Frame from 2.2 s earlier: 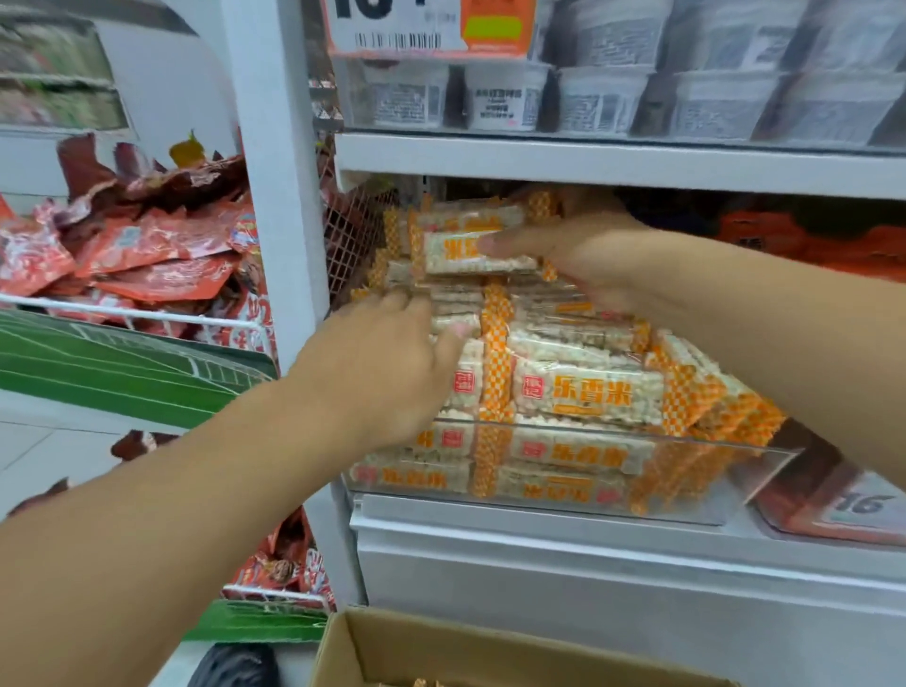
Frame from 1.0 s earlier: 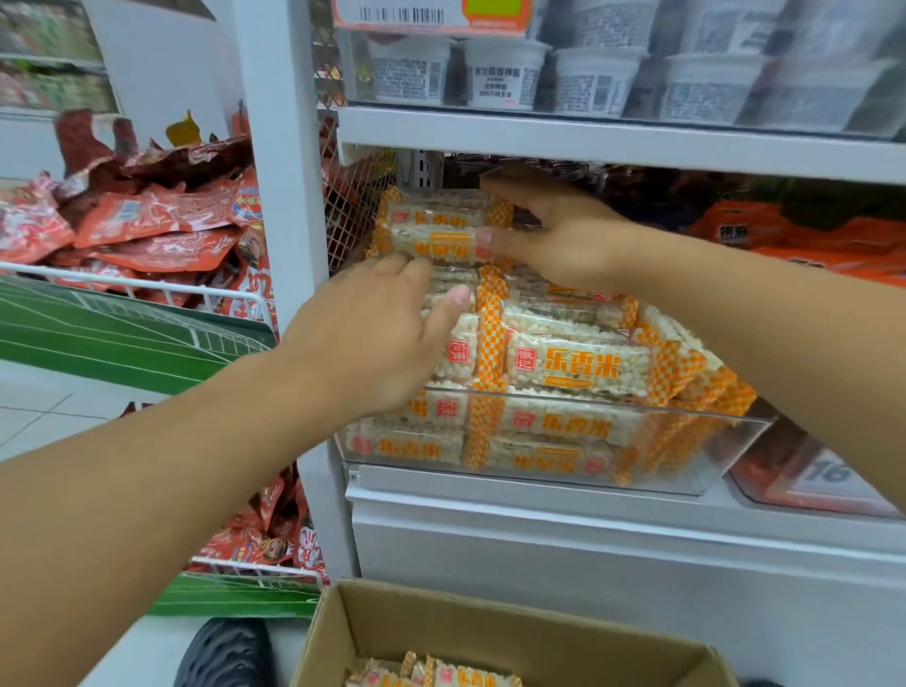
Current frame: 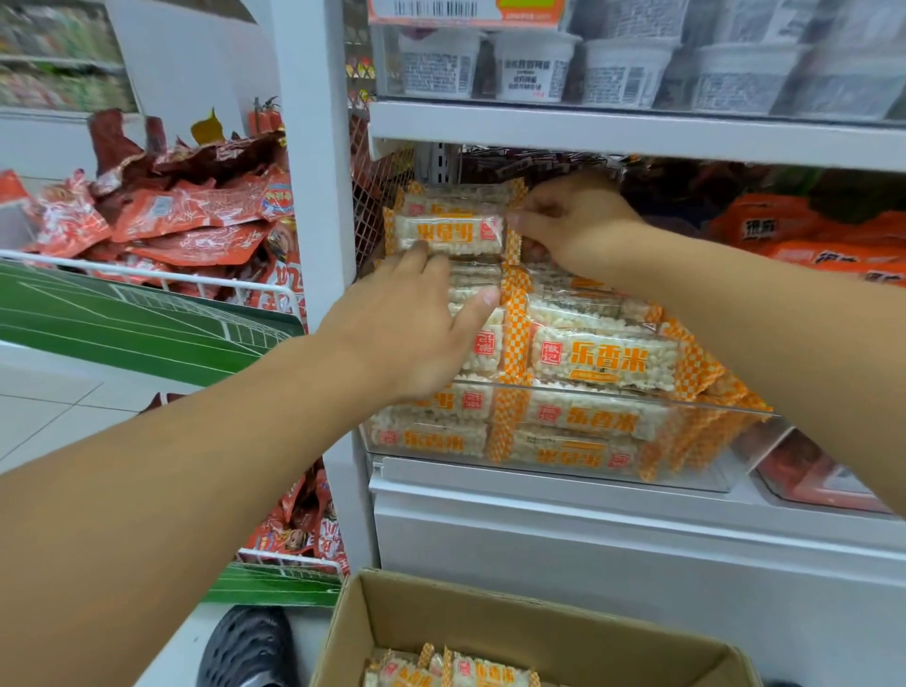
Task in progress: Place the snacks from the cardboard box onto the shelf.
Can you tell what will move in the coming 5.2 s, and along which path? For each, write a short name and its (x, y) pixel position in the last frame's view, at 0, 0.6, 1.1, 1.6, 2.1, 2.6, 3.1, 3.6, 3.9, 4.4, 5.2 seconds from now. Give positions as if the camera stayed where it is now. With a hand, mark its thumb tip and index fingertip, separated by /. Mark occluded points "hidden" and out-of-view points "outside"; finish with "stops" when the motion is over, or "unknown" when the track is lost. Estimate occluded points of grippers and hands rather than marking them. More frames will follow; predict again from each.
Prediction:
bunch of orange-and-white rice snack bars: (453, 224) (462, 208) stops
bunch of orange-and-white rice snack bars: hidden outside outside outside outside outside (570, 670) (586, 650) (659, 551) (541, 253) (484, 255)
left hand: (489, 290)/(440, 266) (528, 308)/(483, 325) outside outside outside outside (560, 594)/(602, 649) outside/(587, 589) outside/(652, 413) (527, 280)/(514, 221) (487, 267)/(443, 217)
right hand: (507, 209)/(522, 235) (629, 286)/(622, 314) outside outside outside outside (595, 579)/(559, 686) (668, 548)/(644, 665) (707, 422)/(619, 364) (569, 255)/(546, 213) (517, 196)/(524, 215)

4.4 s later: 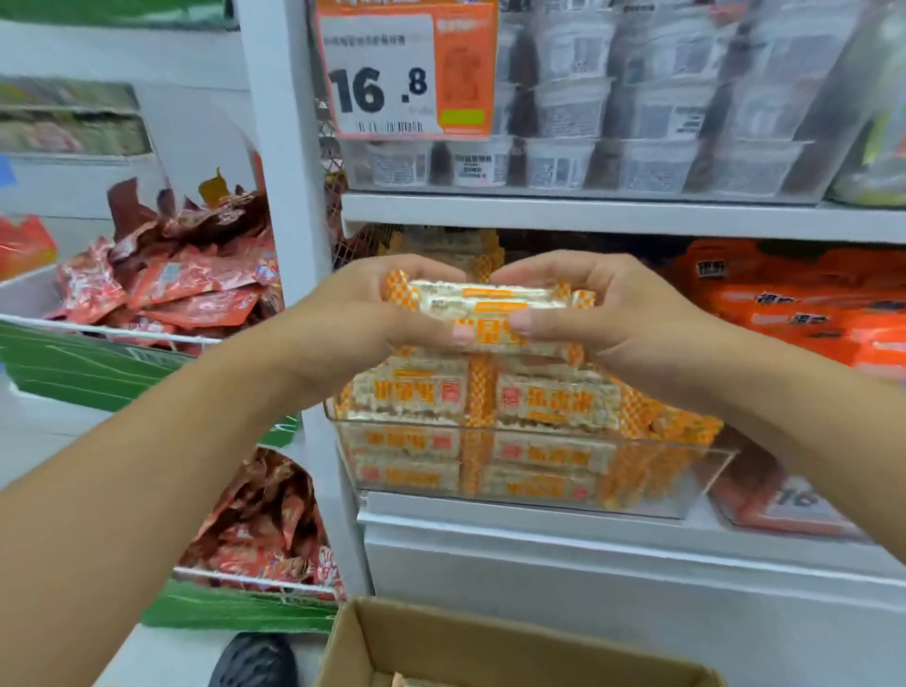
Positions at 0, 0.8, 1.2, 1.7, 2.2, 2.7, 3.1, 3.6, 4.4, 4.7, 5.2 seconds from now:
bunch of orange-and-white rice snack bars: (488, 317) (454, 306) (446, 302) (444, 300) (443, 300) (445, 301) (442, 303) hidden hidden hidden hidden
left hand: (473, 344)/(469, 287) (455, 319)/(417, 272) (445, 314)/(439, 258) (443, 312)/(438, 246) (443, 314)/(436, 250) (451, 316)/(433, 248) (455, 320)/(439, 285) outside outside outside outside
right hand: (507, 323)/(492, 283) (482, 252)/(492, 266) (494, 258)/(495, 262) (500, 262)/(503, 274) (499, 253)/(489, 271) (466, 311)/(481, 296) (500, 320)/(521, 281) outside outside outside outside

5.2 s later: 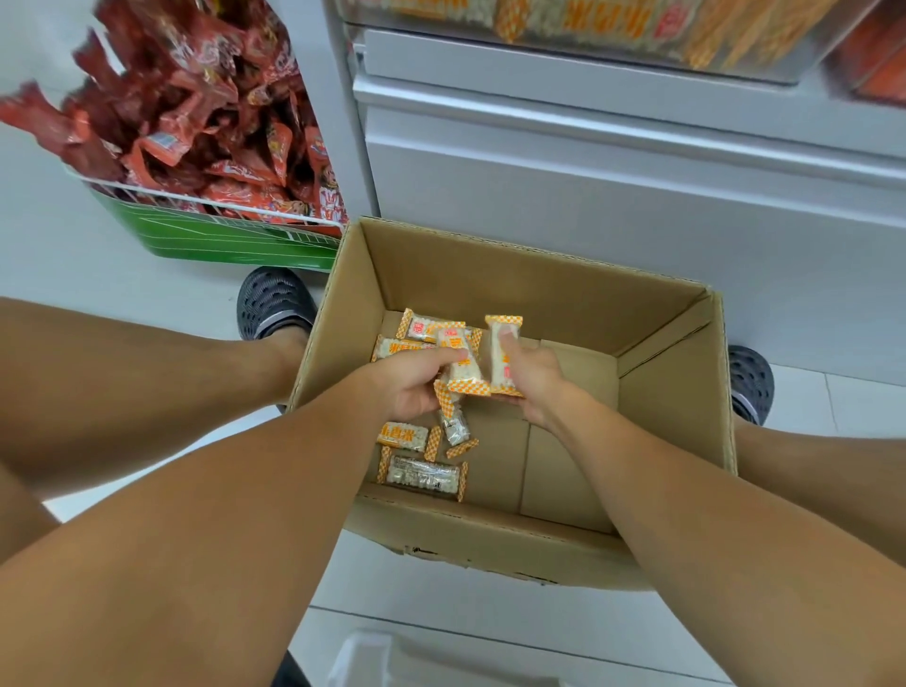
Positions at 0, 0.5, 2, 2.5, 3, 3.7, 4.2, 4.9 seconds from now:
bunch of orange-and-white rice snack bars: (481, 358) (457, 359) outside outside outside outside outside hidden
left hand: (467, 356)/(476, 362) (449, 362)/(435, 332) outside outside outside outside outside (456, 214)/(457, 195)
right hand: (495, 329)/(490, 356) (477, 349)/(462, 347) outside outside outside outside outside (489, 244)/(501, 271)

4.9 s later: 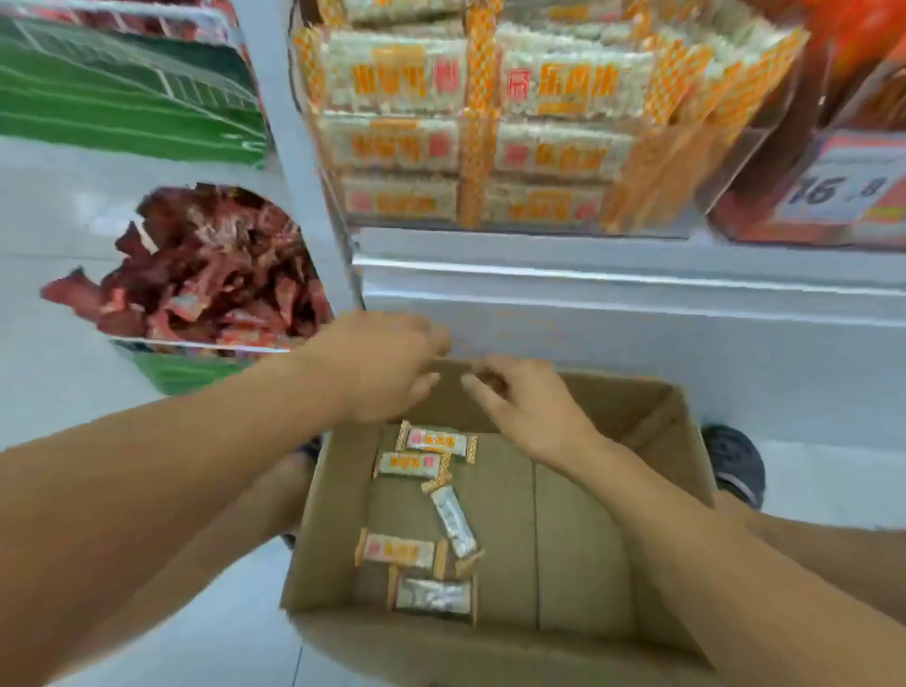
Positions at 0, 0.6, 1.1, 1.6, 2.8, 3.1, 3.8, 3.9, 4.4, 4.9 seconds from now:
bunch of orange-and-white rice snack bars: (429, 555) (430, 549) (420, 555) (441, 512) (480, 441) (504, 407) outside outside outside outside
left hand: (443, 353)/(442, 335) (421, 515)/(416, 530) (426, 487)/(410, 488) (416, 471)/(418, 476) (490, 386)/(492, 418) (554, 421)/(546, 386) outside outside outside outside
right hand: (473, 371)/(486, 391) (431, 526)/(447, 531) (437, 570)/(443, 561) (469, 495)/(482, 478) (481, 454)/(505, 435) (565, 395)/(557, 324) outside outside outside outside

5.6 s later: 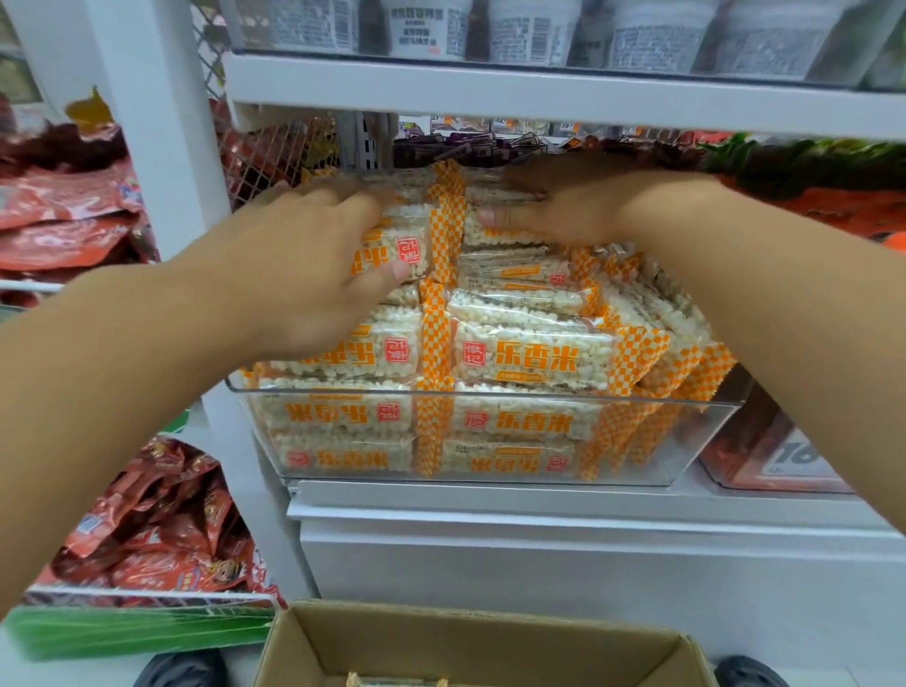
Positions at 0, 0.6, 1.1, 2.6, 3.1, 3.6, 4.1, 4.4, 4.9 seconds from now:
pair of orange-and-white rice snack bars: outside outside outside outside outside (568, 480) (564, 239) (537, 227) (519, 224)
left hand: (409, 260)/(385, 183) (419, 267)/(391, 188) (419, 315)/(420, 229) outside (461, 651)/outside (567, 520)/(567, 490) (386, 236)/(363, 168) (360, 270)/(362, 212) (315, 284)/(375, 190)
right hand: (470, 214)/(493, 168) (477, 209)/(506, 161) (513, 313)/(507, 238) outside outside/(473, 667) (645, 530)/(543, 410) (565, 260)/(576, 197) (542, 247)/(549, 185) (517, 229)/(509, 176)

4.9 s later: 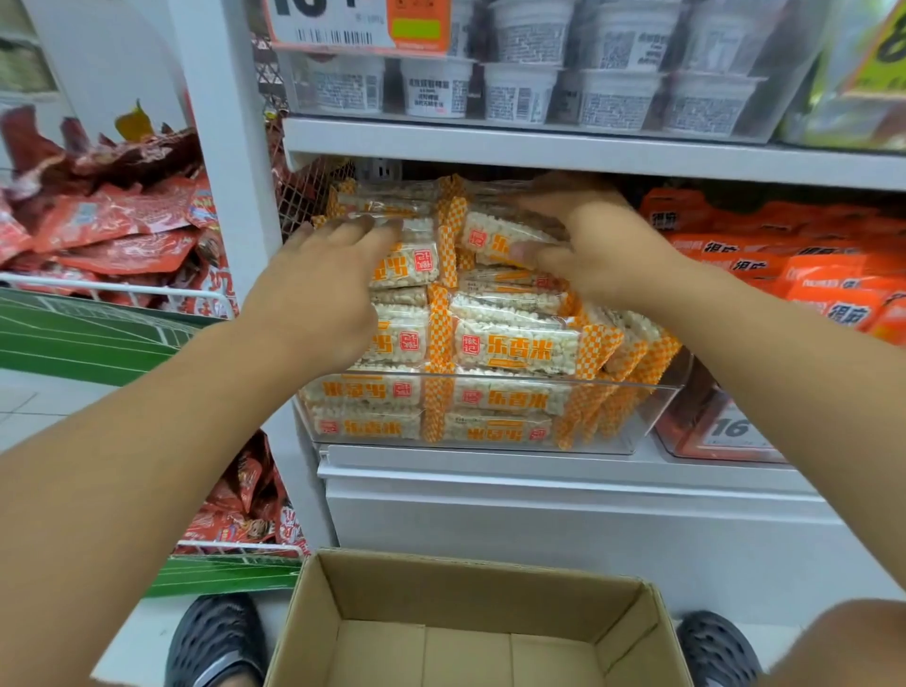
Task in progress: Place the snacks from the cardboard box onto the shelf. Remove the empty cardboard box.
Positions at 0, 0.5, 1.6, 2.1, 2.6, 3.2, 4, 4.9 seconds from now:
pair of orange-and-white rice snack bars: (510, 238) (504, 251) (520, 280) hidden hidden hidden hidden hidden
open brown cardboard box: (478, 630) (478, 630) (478, 630) outside outside outside hidden outside
left hand: (344, 287)/(392, 210) (347, 280)/(387, 208) (394, 282)/(397, 273) outside outside outside unknown
right hand: (508, 243)/(503, 197) (520, 250)/(497, 216) (445, 394)/(463, 406) outside outside unknown

